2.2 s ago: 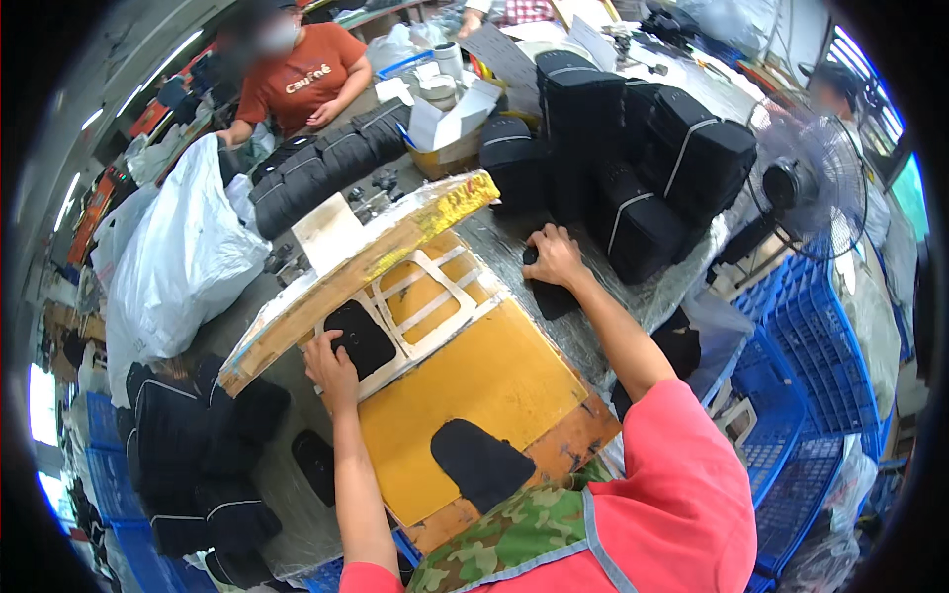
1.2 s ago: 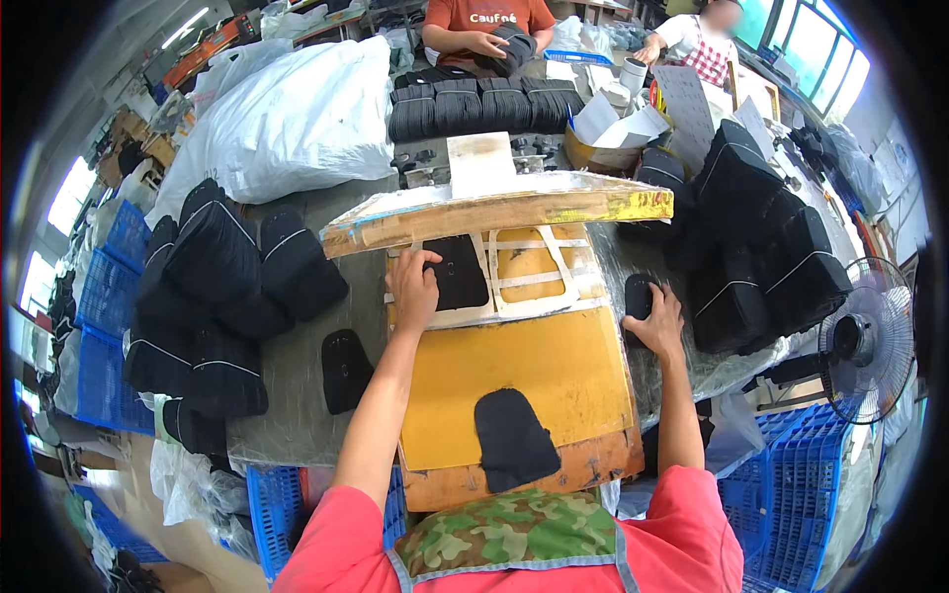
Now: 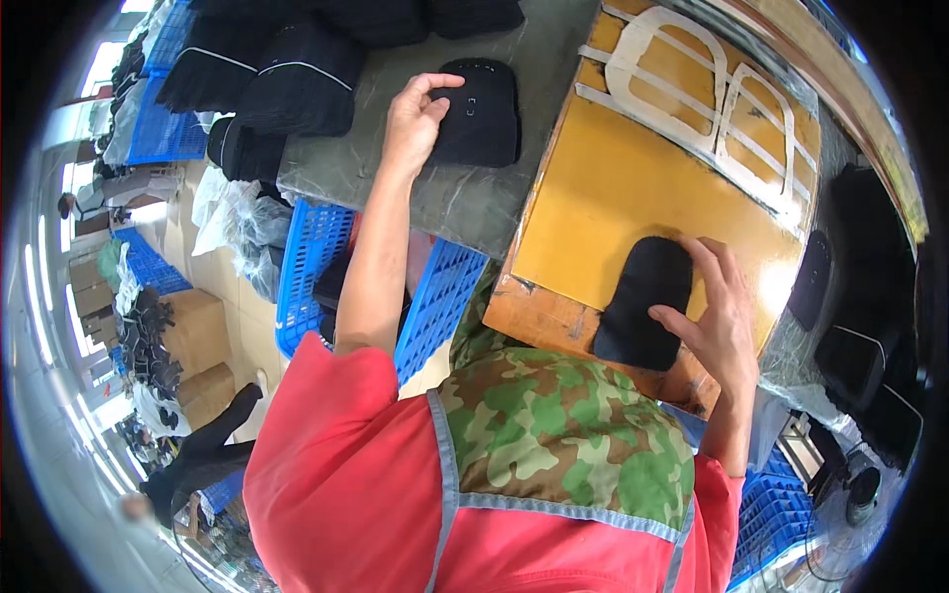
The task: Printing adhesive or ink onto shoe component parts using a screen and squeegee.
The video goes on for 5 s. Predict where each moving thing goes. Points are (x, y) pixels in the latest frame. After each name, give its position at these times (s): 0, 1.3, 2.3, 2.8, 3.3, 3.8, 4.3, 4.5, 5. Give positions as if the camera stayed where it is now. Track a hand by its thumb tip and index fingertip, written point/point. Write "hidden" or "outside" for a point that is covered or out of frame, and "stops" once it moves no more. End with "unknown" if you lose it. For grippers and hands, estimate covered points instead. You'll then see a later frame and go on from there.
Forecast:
black fabric shoe piece: (474, 113) (496, 103) (457, 99) (465, 110) stops
black fabric shoe piece: (647, 302) (644, 309) (639, 288) (653, 272) (678, 238) (759, 130) (751, 125) stops
left hand: (444, 105)/(455, 83) (473, 158)/(475, 113) (458, 144)/(459, 109) (612, 245)/(635, 216) (636, 252)/(662, 199) (679, 200)/(714, 192) (704, 178)/(727, 147) (697, 171)/(720, 147) (687, 163)/(712, 139)
right hand: (672, 304)/(688, 243) (528, 157)/(522, 96) (665, 280)/(678, 228) (686, 261)/(691, 245) (702, 223)/(700, 221) (766, 116)/(777, 109) (739, 123)/(761, 94) (737, 122)/(763, 96) (725, 118)/(747, 82)

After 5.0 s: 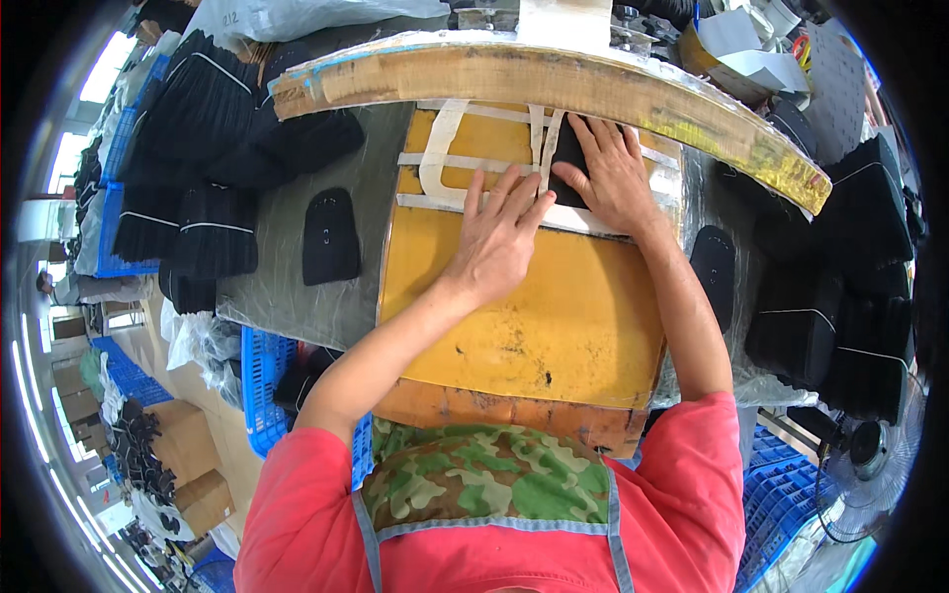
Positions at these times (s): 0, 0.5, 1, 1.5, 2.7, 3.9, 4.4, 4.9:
stack of black mesh pieces: hidden hidden hidden hidden (290, 372) (489, 324) (637, 309) (579, 319)
white rubber band: hidden hidden hidden hidden (279, 389) (259, 288) (270, 286) (267, 278)
left hand: (523, 229)/(542, 195) (302, 368)/(297, 343) (342, 484)/(335, 475) (357, 451)/(350, 447) (271, 409)/(263, 394) (238, 299)/(238, 300) (259, 297)/(257, 290) (250, 290)/(250, 283)
right hand: (560, 164)/(578, 115) (577, 150)/(580, 117) (605, 129)/(617, 88) (636, 98)/(645, 71) (290, 396)/(262, 380) (483, 363)/(489, 323) (646, 336)/(666, 302) (431, 404)/(404, 371)

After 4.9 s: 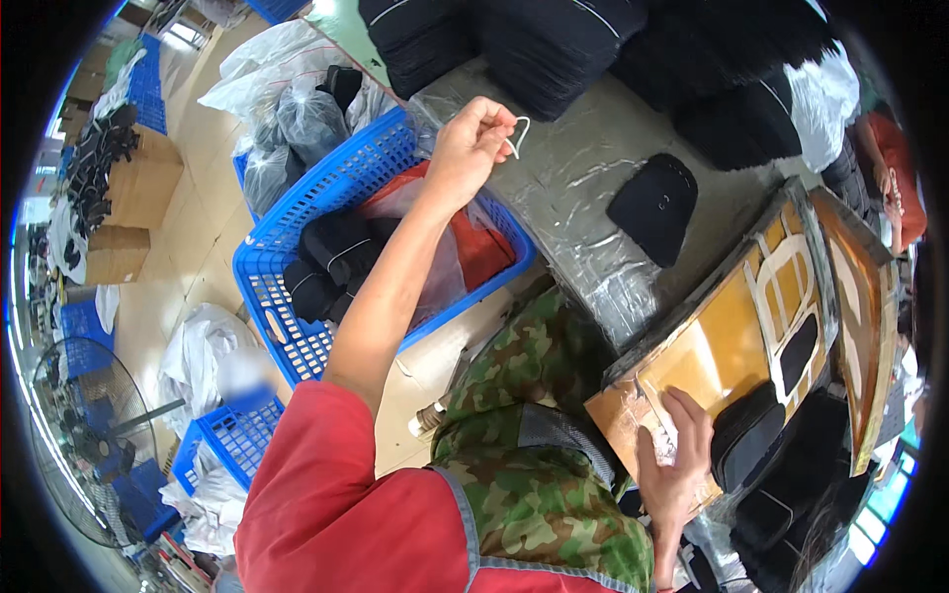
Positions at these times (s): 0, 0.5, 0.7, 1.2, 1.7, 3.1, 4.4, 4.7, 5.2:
stack of black mesh pieces: hidden hidden hidden hidden hidden (411, 258) (691, 364) (684, 381) (704, 350)
white rubber band: (517, 136) (349, 192) (343, 214) (502, 141) (496, 128) stops
white rubber band: hidden hidden hidden hidden hidden (405, 237) (539, 129) (556, 157) (556, 157)
left hand: (499, 128)/(508, 122) (338, 186)/(337, 162) (328, 206)/(328, 189) (484, 137)/(510, 121) (383, 166)/(388, 143) (395, 247)/(384, 221) (522, 141)/(525, 132) (645, 275)/(663, 219) (699, 326)/(713, 292)
right hand: (650, 433)/(671, 398) (636, 380)/(644, 345) (625, 369)/(627, 338) (615, 370)/(614, 345) (621, 371)/(620, 347) (614, 370)/(618, 344) (679, 423)/(724, 367) (677, 407)/(745, 368) (673, 390)/(738, 354)

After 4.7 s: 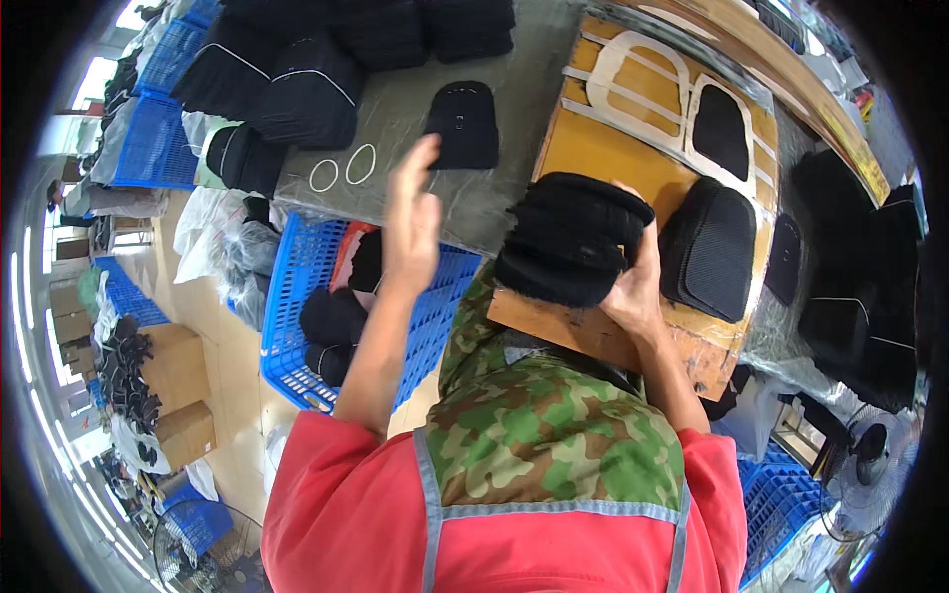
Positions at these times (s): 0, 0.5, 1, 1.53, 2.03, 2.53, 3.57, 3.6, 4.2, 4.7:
stack of black mesh pieces: (709, 248) (709, 248) (709, 248) (698, 252) (732, 286) (719, 286) (694, 279) stops
stack of black mesh pieces: (572, 240) (584, 201) (556, 183) (597, 194) (597, 194) (597, 194) (593, 240) (593, 251) (594, 268) (594, 268)
left hand: (426, 192)/(424, 143) (493, 189)/(539, 150) (535, 203)/(527, 145) (626, 273)/(644, 194) (684, 294)/(692, 199) (698, 286)/(692, 213) (603, 201)/(617, 171) (607, 216)/(623, 184) (616, 180)/(630, 103) unknown
right hand: (563, 268)/(614, 185) (572, 256)/(615, 178) (588, 284)/(666, 196) (699, 267)/(716, 228) (714, 300)/(745, 247) (717, 289)/(746, 248) (705, 311)/(729, 279) (707, 310)/(728, 282) (692, 119)/(707, 91) (701, 117)/(722, 94)

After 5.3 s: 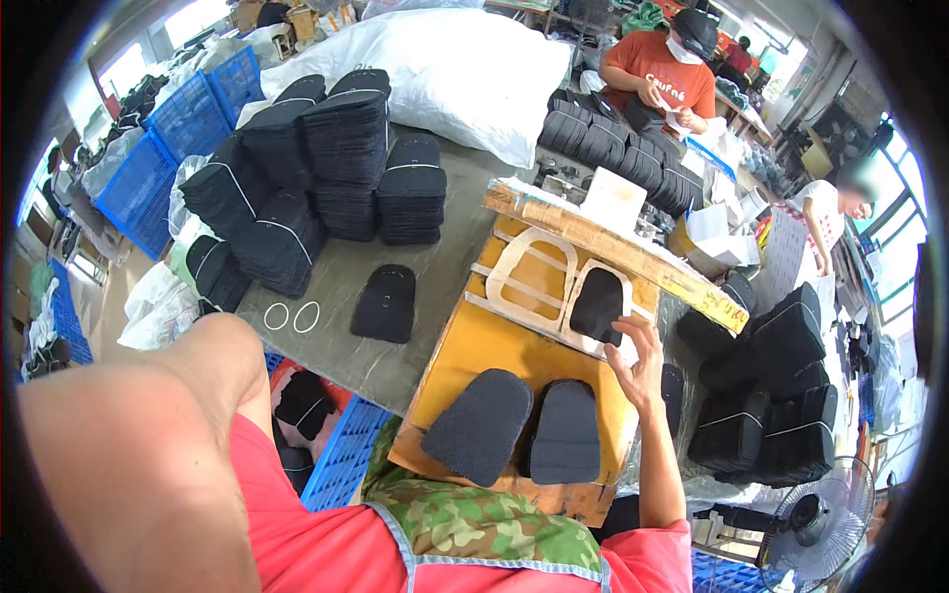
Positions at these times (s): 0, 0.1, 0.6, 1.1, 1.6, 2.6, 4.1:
black fabric shoe piece: hidden hidden hidden hidden hidden (490, 414) (547, 288)
right hand: (610, 348)/(619, 327) (611, 364)/(619, 345) (572, 428)/(588, 371) (551, 437)/(577, 392) (591, 296)/(605, 270) (566, 309)/(601, 272) (586, 300)/(604, 282)

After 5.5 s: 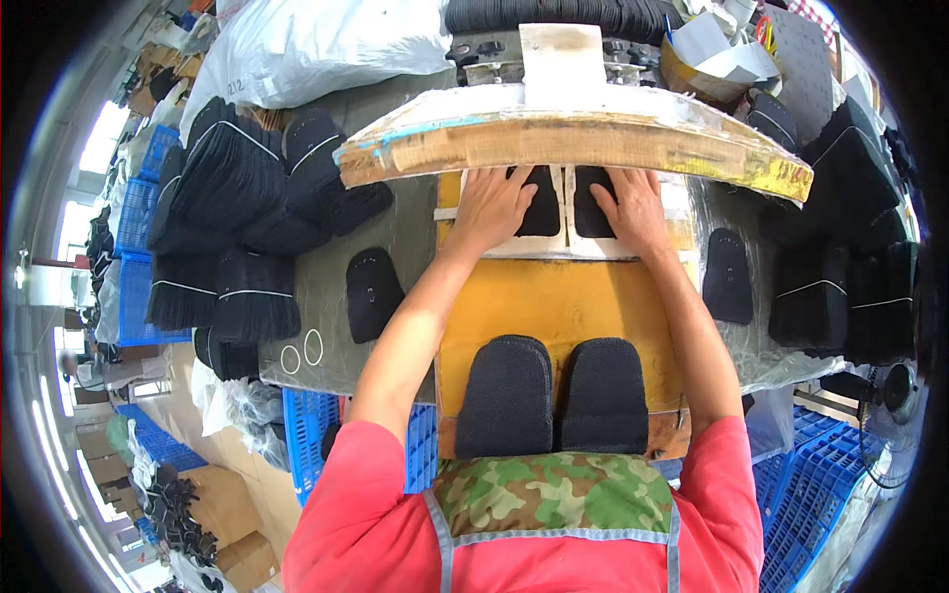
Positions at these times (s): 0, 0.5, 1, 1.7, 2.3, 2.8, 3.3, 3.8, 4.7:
black fabric shoe piece: (595, 203) (595, 203) (595, 203) (595, 203) (595, 203) (595, 203) (595, 203) (595, 203) (744, 276)
wooden screen printing frame: (571, 130) (571, 130) (564, 181) (559, 185) (567, 185) (571, 187) (572, 187) (569, 129) (569, 126)
wooden squeegee: (562, 64) (562, 64) (562, 64) (496, 136) (506, 118) (611, 123) (595, 118) (590, 62) (590, 62)
left hand: (528, 185)/(531, 156) (458, 160)/(453, 138) (390, 237)/(425, 203) (459, 267)/(460, 251) (458, 265)/(460, 249) (457, 264)/(459, 252) (452, 264)/(457, 252) (331, 167)/(353, 122) (482, 180)/(480, 168)
right hand: (595, 187)/(602, 156) (630, 177)/(634, 158) (732, 117)/(721, 99) (539, 136)/(532, 128) (531, 120)/(525, 112) (635, 128)/(623, 116) (623, 108)/(617, 90) (665, 247)/(658, 240) (757, 264)/(757, 244)

